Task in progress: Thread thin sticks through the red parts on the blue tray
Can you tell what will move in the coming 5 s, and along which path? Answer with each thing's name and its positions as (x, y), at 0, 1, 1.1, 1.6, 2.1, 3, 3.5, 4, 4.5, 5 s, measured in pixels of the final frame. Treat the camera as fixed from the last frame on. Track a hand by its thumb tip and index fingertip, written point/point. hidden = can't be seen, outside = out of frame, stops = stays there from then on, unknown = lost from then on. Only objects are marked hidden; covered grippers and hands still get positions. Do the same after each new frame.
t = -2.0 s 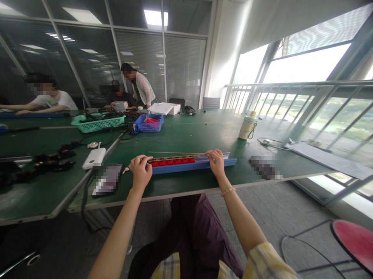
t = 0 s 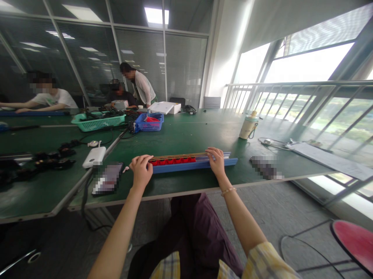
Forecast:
right hand: (209, 153)/(205, 152) (216, 152)/(213, 153) (215, 152)/(213, 153) (215, 152)/(212, 152) (218, 152)/(215, 153) (216, 152)/(214, 151) (215, 152)/(213, 152) stops

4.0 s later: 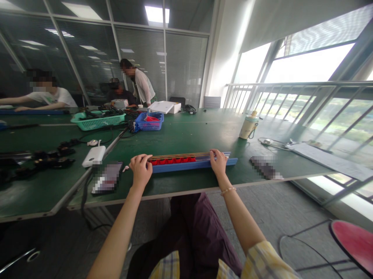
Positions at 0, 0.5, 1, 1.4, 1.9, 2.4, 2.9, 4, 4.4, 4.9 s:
thin wooden stick: (181, 154) (181, 154) (181, 154) (181, 154) (181, 153) (181, 153) (181, 153) (194, 149) (188, 153) (191, 150)
right hand: (212, 152)/(210, 152) (212, 152)/(210, 152) (213, 151)/(211, 152) (213, 152)/(211, 152) (213, 152)/(211, 152) (215, 152)/(211, 149) (214, 151)/(210, 150) (219, 151)/(215, 152) (218, 151)/(215, 151) (218, 148)/(215, 146)

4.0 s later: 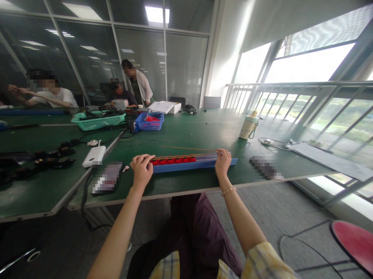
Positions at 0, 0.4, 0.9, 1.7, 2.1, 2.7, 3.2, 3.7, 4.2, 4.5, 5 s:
thin wooden stick: (182, 156) (182, 156) (183, 155) (183, 155) (183, 155) (183, 155) (183, 155) (183, 155) (187, 153) (190, 150) (190, 151)
right hand: (219, 151)/(215, 152) (218, 151)/(215, 151) (218, 148)/(215, 146) (218, 154)/(210, 153) (217, 154)/(211, 153) (218, 153)/(211, 151) (213, 151)/(211, 155) (213, 152)/(212, 154) (219, 145)/(217, 150) (221, 143)/(219, 148) (217, 146)/(217, 151)

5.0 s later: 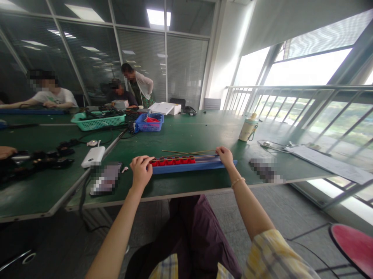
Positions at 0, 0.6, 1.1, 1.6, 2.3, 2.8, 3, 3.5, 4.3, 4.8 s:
thin wooden stick: (182, 157) (182, 157) (182, 157) (182, 157) (182, 158) (182, 157) (183, 157) (186, 159) (191, 149) (190, 152)

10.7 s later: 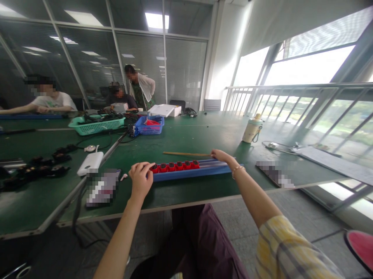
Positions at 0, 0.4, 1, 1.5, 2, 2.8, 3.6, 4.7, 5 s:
right hand: (213, 156)/(211, 157) (214, 152)/(211, 154) (219, 160)/(216, 161) (220, 161)/(217, 163) (220, 160)/(217, 163) (220, 160)/(217, 162) (225, 160)/(221, 161) (220, 160)/(216, 162) (219, 161)/(215, 162)

